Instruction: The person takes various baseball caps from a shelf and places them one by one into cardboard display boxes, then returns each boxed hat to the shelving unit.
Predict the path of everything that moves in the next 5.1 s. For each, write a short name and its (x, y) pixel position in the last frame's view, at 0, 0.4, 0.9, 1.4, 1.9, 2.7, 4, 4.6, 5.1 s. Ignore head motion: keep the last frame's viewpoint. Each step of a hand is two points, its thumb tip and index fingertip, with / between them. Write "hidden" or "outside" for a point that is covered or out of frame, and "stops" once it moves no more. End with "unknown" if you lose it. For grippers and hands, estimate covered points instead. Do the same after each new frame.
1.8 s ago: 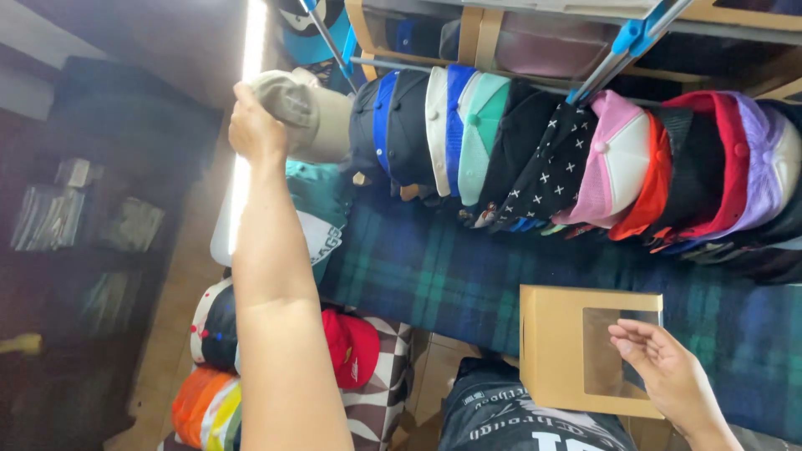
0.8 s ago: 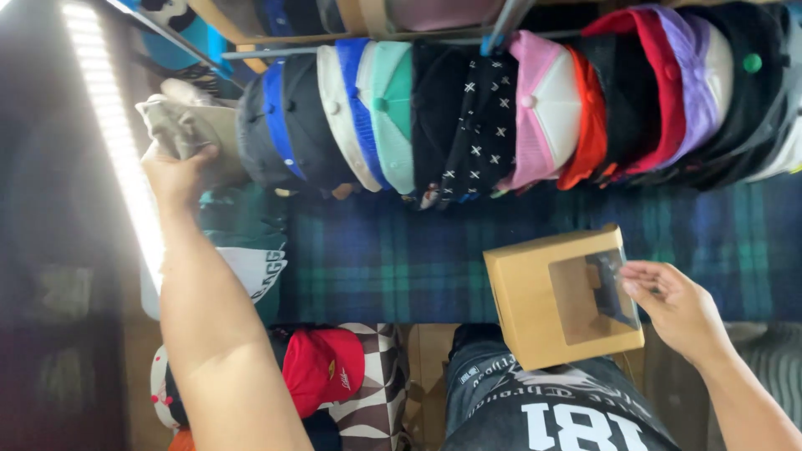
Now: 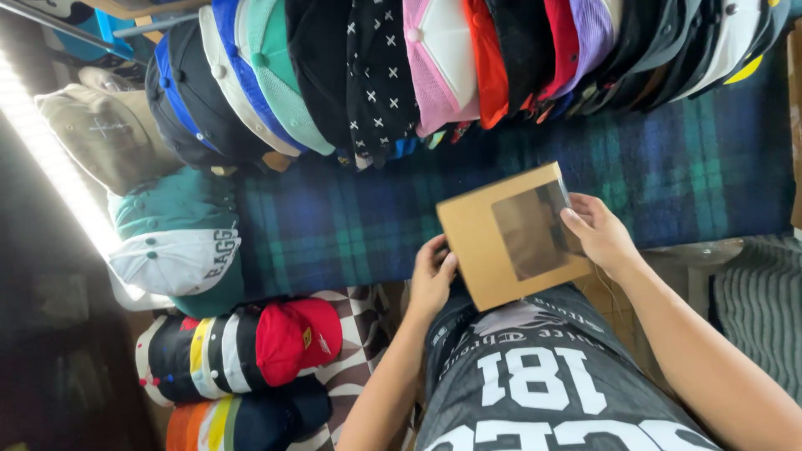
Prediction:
cardboard window box: (514, 236) (542, 224) (614, 223) (670, 208) (698, 215) (658, 216) (695, 237) (726, 161) outside
left hand: (452, 256)/(441, 237) (521, 244)/(508, 217) (618, 253)/(591, 199) (684, 232)/(676, 172) (713, 239)/(697, 174) (643, 260)/(643, 243) (659, 232)/(640, 219) (634, 216)/(616, 185) (756, 197)/(727, 166)
right hand: (565, 211)/(575, 198) (612, 197)/(629, 175) (638, 249)/(671, 201) (735, 249)/(757, 177) (757, 236)/(785, 171) (767, 234)/(748, 220) outside outside outside

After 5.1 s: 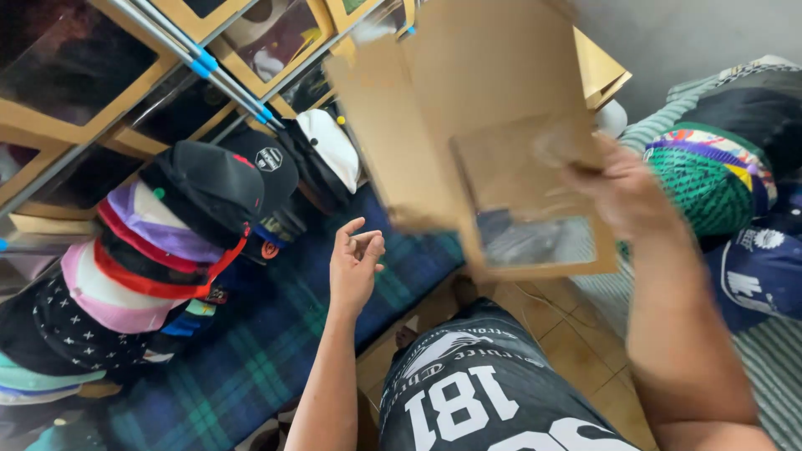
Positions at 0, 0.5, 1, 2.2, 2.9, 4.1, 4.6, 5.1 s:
cardboard window box: (482, 132) (543, 63) (525, 99) stops
cardboard window box: hidden hidden hidden outside outside (375, 249) stops
maroon CJ cap: hidden hidden hidden outside outside (373, 257) (373, 254) (376, 250)
left hand: (377, 239)/(361, 225) (405, 284)/(386, 269) (406, 318)/(376, 292) (359, 322)/(339, 300) (324, 293)/(272, 266) (383, 299)/(346, 259) (384, 292)/(346, 257) (391, 273)/(346, 251)
right hand: (559, 171)/(555, 143) (537, 122)/(523, 90) (476, 162)/(478, 125) outside outside (411, 261)/(408, 205) (409, 261)/(401, 200) (408, 272)/(389, 196)

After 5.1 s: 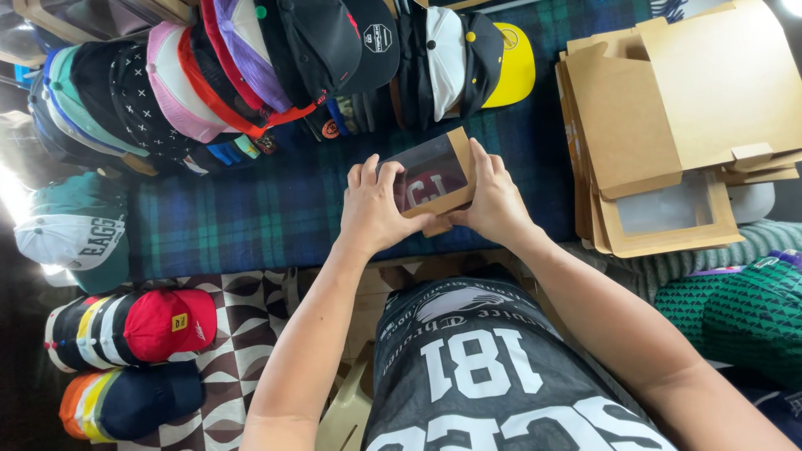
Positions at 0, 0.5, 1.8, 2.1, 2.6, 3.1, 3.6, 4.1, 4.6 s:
cardboard window box: (431, 179) (416, 194) (497, 229) (466, 210) (317, 236) (334, 254) (348, 219) (409, 193) (415, 199)
maroon CJ cap: (429, 185) (428, 198) (466, 218) (433, 214) (503, 136) (367, 34) stops
left hand: (429, 215)/(400, 169) (406, 192)/(399, 154) (383, 240)/(373, 223) (372, 240)/(361, 214) (256, 284)/(270, 270) (272, 305)/(286, 284) (336, 257)/(289, 208) (397, 212)/(376, 179) (392, 208)/(363, 169)
right hand: (445, 224)/(473, 140) (456, 216)/(478, 162) (470, 212)/(478, 202) (435, 200)/(446, 201) (540, 119)/(542, 119) (381, 14)/outside (385, 155)/(392, 124) (410, 206)/(440, 163) (392, 224)/(407, 157)

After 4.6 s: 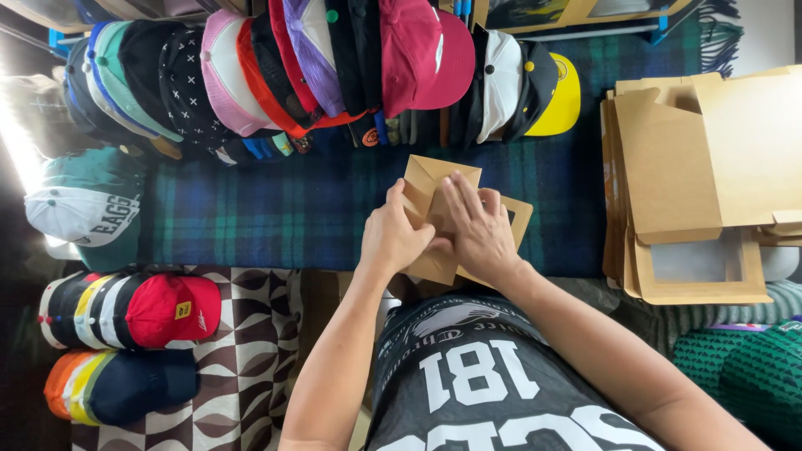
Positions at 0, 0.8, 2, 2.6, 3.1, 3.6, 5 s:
cardboard window box: (451, 219) (446, 219) (457, 234) (478, 199) (540, 159) (632, 155) (714, 175)
left hand: (427, 225)/(400, 182) (400, 214)/(409, 200) (397, 273)/(402, 274) (387, 171)/(381, 166) (456, 163)/(446, 133) (552, 188)/(550, 164) (428, 255)/(422, 239)
right hand: (426, 242)/(448, 177) (427, 230)/(464, 179) (510, 228)/(483, 218) (553, 203)/(601, 177) (610, 184)/(617, 181) (733, 191)/(753, 177) (546, 216)/(549, 189)

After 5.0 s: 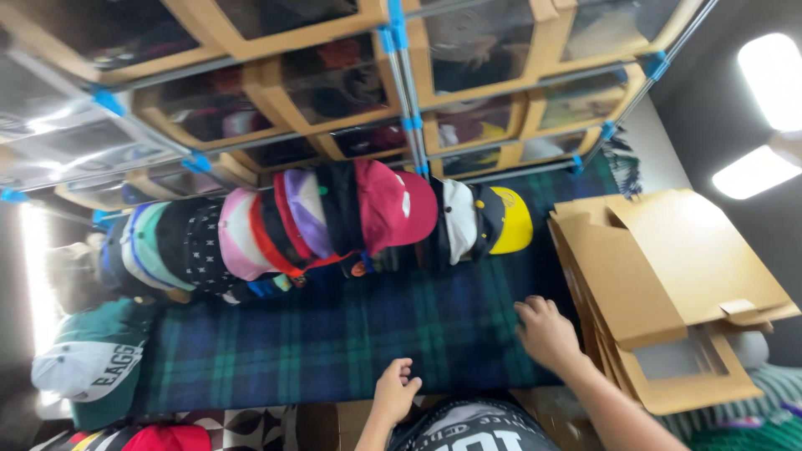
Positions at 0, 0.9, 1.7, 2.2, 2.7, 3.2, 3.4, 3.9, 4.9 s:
cardboard window box: (294, 23) outside (419, 312) (419, 345) (421, 333) (418, 328) (422, 331) (426, 356) (340, 378)
black cap with round logo: hidden outside (365, 313) (396, 337) (401, 333) (403, 331) (413, 341) (428, 359) (507, 299)
left hand: (417, 379)/(410, 362) (283, 96)/(204, 39) (354, 381)/(313, 353) (387, 393)/(351, 367) (402, 387)/(378, 336) (407, 382)/(375, 331) (398, 365)/(370, 317) (384, 378)/(402, 356) (267, 436)/(284, 412)
right hand: (520, 329)/(517, 304) (351, 42)/outside (434, 342)/(456, 273) (444, 364)/(454, 311) (438, 371)/(442, 360) (437, 381)/(441, 373) (439, 379)/(444, 376) (448, 379)/(470, 367) (555, 297)/(544, 293)

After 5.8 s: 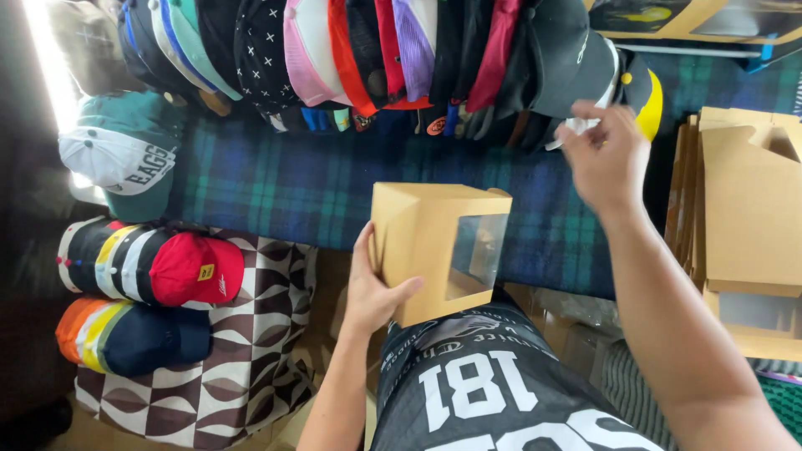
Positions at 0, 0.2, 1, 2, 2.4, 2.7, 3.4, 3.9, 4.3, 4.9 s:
cardboard window box: (439, 251) (482, 235) (558, 239) (552, 243) (540, 265) (537, 273) (547, 245) (620, 185) (650, 185) outside
left hand: (424, 285)/(369, 224) (492, 275)/(436, 199) (555, 239)/(539, 183) (505, 215)/(502, 220) (478, 275)/(500, 261) (453, 284)/(466, 255) (489, 220)/(450, 195) (525, 183)/(509, 135) (534, 187)/(533, 173) (651, 220)/(629, 179)
right hand: (559, 131)/(578, 111) (499, 224)/(538, 172) (565, 234)/(588, 198) (598, 272)/(608, 252) (601, 270)/(595, 264) (568, 258)/(587, 242) (699, 300)/(611, 229) (695, 221)/(700, 211) (736, 250)/(737, 238) outside

